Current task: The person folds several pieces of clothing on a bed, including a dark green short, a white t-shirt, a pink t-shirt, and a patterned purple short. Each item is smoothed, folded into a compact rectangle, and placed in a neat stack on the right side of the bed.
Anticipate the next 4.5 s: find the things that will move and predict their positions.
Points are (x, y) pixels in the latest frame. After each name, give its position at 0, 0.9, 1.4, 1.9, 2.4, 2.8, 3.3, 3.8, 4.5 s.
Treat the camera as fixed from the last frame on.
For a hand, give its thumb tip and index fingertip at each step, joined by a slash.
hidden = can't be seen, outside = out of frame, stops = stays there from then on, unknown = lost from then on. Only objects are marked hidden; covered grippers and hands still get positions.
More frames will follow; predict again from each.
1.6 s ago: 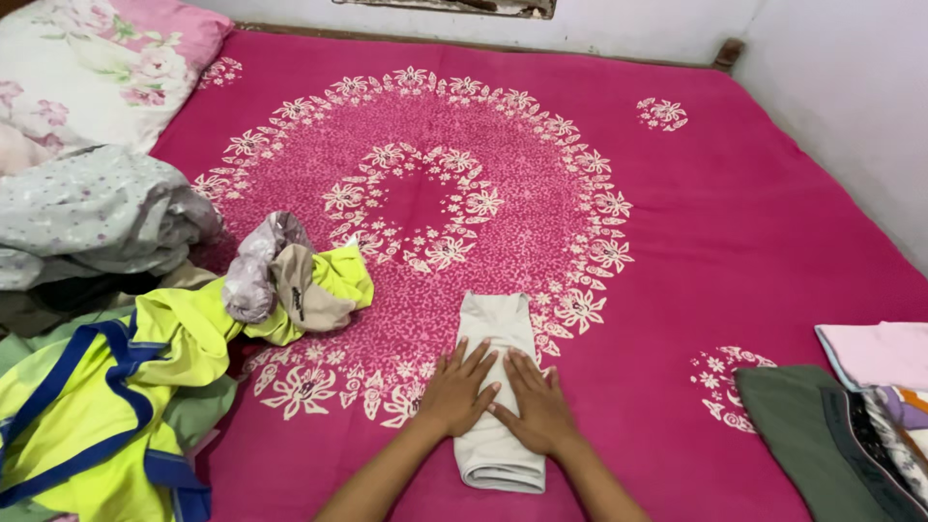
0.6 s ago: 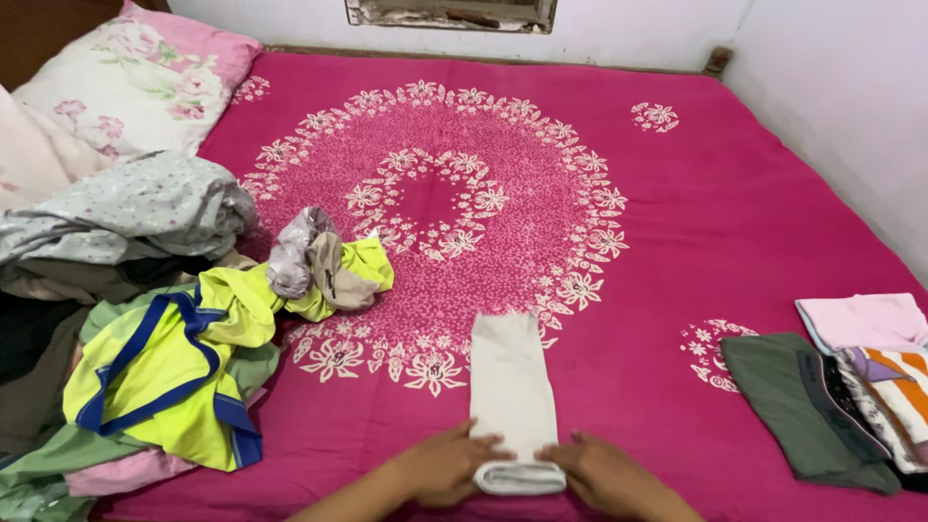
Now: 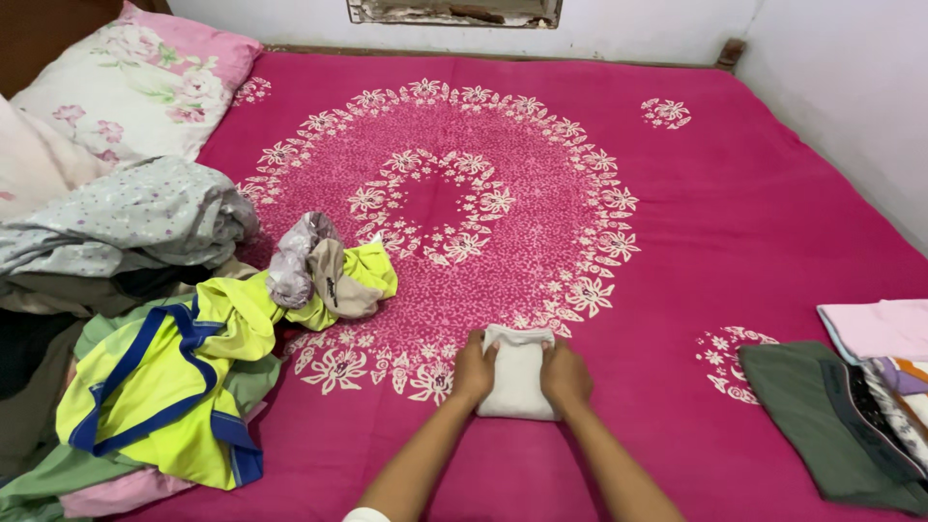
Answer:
white t-shirt: (516, 374) (501, 379) (505, 379) (601, 394) (860, 399) (851, 411) (838, 399) (827, 419) hidden
left hand: (495, 342)/(483, 333) (517, 382)/(492, 341) (484, 370)/(462, 352) (572, 383)/(579, 359) (785, 382)/(755, 347) (808, 426)/(791, 394) (797, 424)/(792, 394) (630, 407)/(626, 385) (314, 347)/(295, 321)
right hand: (546, 344)/(555, 351) (491, 380)/(513, 335) (538, 365)/(552, 349) (616, 379)/(596, 370) (877, 406)/(883, 389) (869, 419)/(923, 425) (795, 405)/(839, 395) (778, 412)/(783, 419) (408, 442)/(411, 424)

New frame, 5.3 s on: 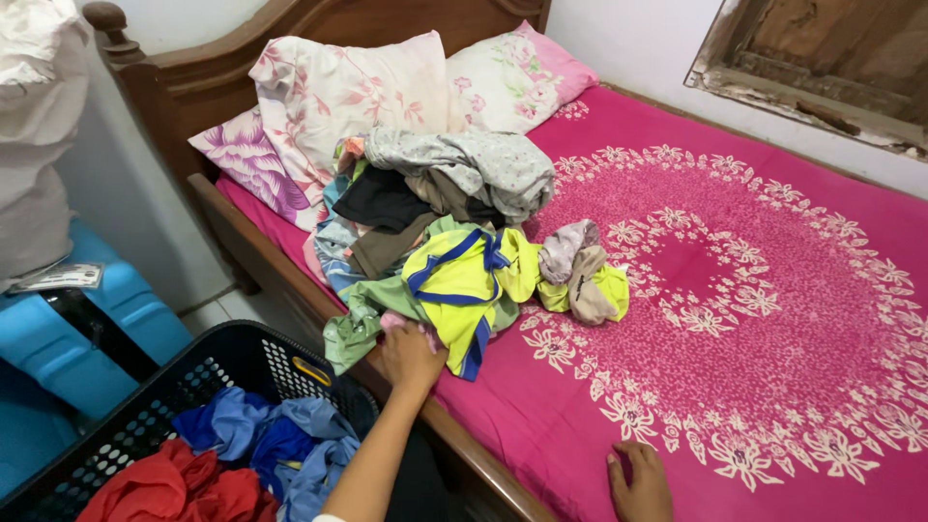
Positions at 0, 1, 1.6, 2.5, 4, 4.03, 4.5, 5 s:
pink t-shirt: (406, 328) (493, 232) (694, 328) (728, 440) (749, 499) (752, 501) outside outside
left hand: (437, 347)/(412, 329) (460, 127)/(459, 129) (700, 108)/(706, 97) (668, 470)/(662, 443) outside outside outside/(766, 518) outside
right hand: (611, 457)/(617, 444) (610, 466)/(617, 450) (622, 454)/(679, 420) outside/(925, 520) outside outside outside outside

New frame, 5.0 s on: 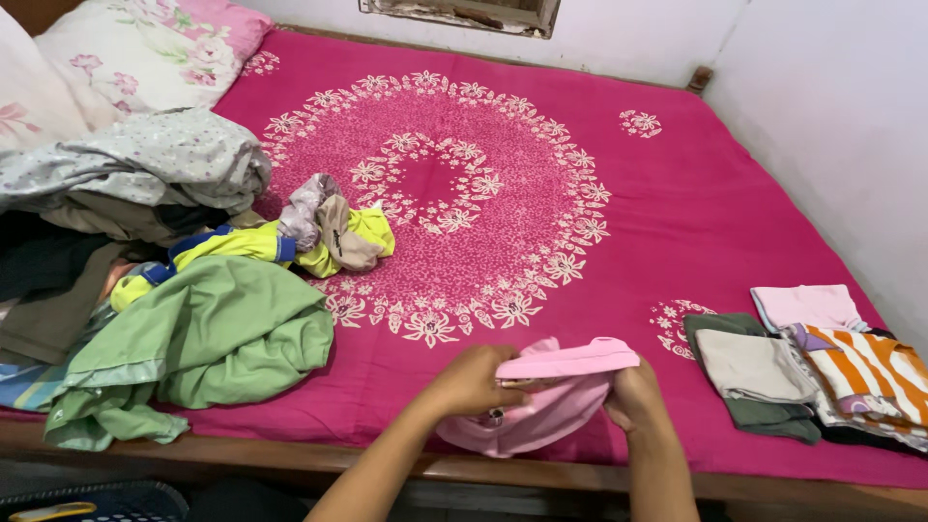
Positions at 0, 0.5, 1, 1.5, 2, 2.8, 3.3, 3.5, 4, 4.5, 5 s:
pink t-shirt: (544, 394) (526, 386) (510, 386) (526, 395) (527, 394) (519, 385) (500, 390) (495, 391) (492, 364) (519, 330) (472, 342)
left hand: (523, 401)/(523, 369) (522, 365)/(524, 344) (472, 315)/(483, 301) (509, 355)/(499, 318) (498, 354)/(506, 375) (471, 343)/(487, 329) (434, 314)/(479, 315) (452, 305)/(504, 310) (471, 287)/(509, 304) (477, 371)/(455, 368) (443, 246)/(478, 269)
right hand: (610, 341)/(591, 340) (578, 363)/(572, 345) (523, 400)/(521, 368) (573, 353)/(532, 339) (587, 350)/(525, 338) (569, 341)/(529, 330) (536, 352)/(520, 359) (553, 349)/(561, 357) (537, 326)/(523, 335) (656, 215)/(623, 226) (524, 311)/(522, 305)

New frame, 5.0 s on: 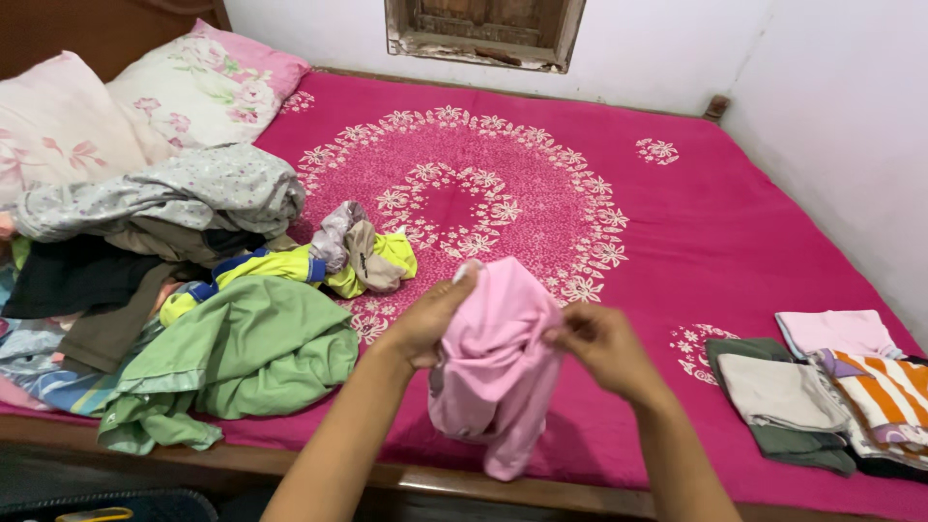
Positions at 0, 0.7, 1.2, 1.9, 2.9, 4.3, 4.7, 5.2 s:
pink t-shirt: (496, 362) (514, 370) (514, 347) (513, 306) (477, 349) (450, 353) (468, 360) (506, 366)
left hand: (470, 270)/(502, 293) (521, 337)/(533, 342) (480, 308)/(483, 295) (442, 247)/(440, 250) (572, 418)/(560, 420) (521, 402)/(508, 392) (510, 442)/(502, 428) (543, 497)/(546, 463)
right hand: (547, 334)/(544, 328) (506, 353)/(498, 338) (569, 339)/(561, 336) (467, 403)/(468, 386) (591, 412)/(580, 391) (536, 417)/(528, 376) (581, 361)/(576, 353) (627, 325)/(632, 318)

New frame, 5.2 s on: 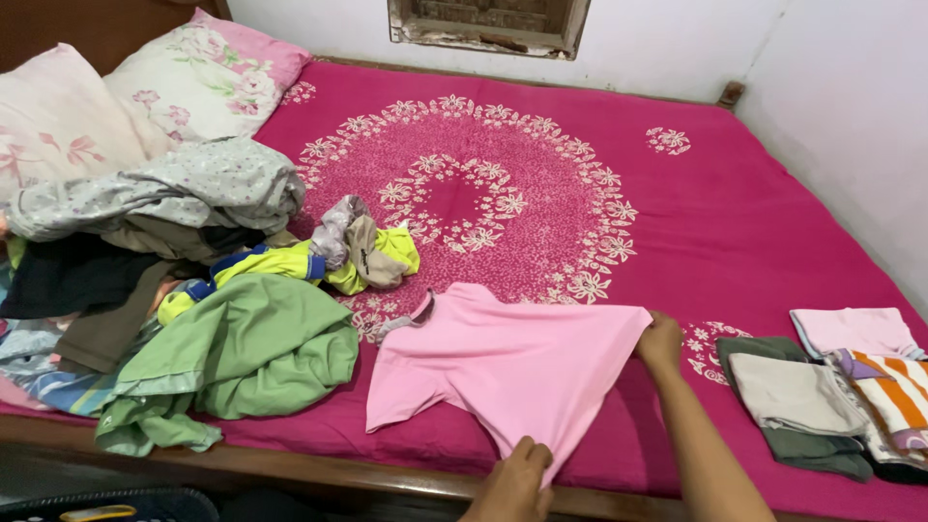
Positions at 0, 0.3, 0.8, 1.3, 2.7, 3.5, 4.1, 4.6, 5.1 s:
pink t-shirt: (508, 362) (507, 363) (539, 334) (666, 291) (533, 323) (489, 288) (518, 339) (517, 307) (522, 276)
left hand: (544, 496)/(547, 462) (553, 476)/(561, 454) (453, 348)/(465, 312) (585, 311)/(583, 293) (431, 234)/(438, 241) (566, 420)/(566, 370) (432, 348)/(415, 329) (400, 293)/(406, 278) (422, 159)/(430, 142)
right hand: (632, 320)/(636, 313) (633, 320)/(634, 300) (697, 296)/(685, 296) (828, 174)/(810, 155) (507, 406)/(494, 383) (620, 197)/(607, 198) (571, 459)/(580, 429) (680, 352)/(678, 341) (685, 221)/(674, 217)

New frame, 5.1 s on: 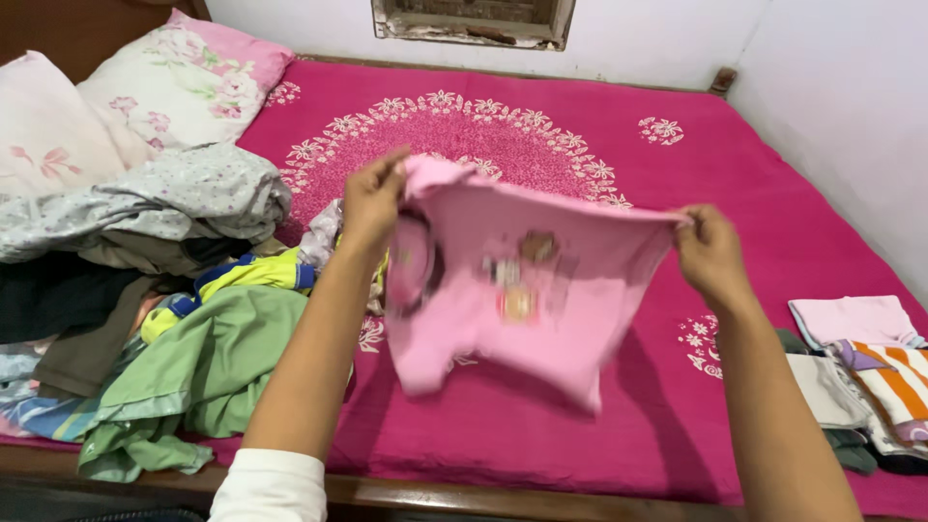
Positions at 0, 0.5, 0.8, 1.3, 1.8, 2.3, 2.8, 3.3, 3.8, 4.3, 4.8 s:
pink t-shirt: (515, 283) (512, 293) (508, 329) (517, 340) (519, 344) (518, 344) (516, 344) (517, 344) (507, 339) stops
left hand: (407, 165)/(414, 147) (402, 338)/(410, 328) (406, 408)/(409, 395) (433, 439)/(435, 412) (435, 415)/(432, 417) (438, 426)/(441, 417) (414, 428)/(424, 416) (418, 439)/(432, 421) (401, 352)/(396, 363) (394, 357)/(377, 342) (401, 391)/(374, 368)
right hand: (681, 219)/(670, 215) (635, 359)/(627, 348) (638, 422)/(628, 404) (531, 420)/(526, 407) (443, 418)/(444, 406) (449, 419)/(456, 411) (461, 420)/(465, 409) (469, 439)/(464, 429) (531, 375)/(540, 357) (626, 373)/(652, 359) (620, 401)/(648, 398)

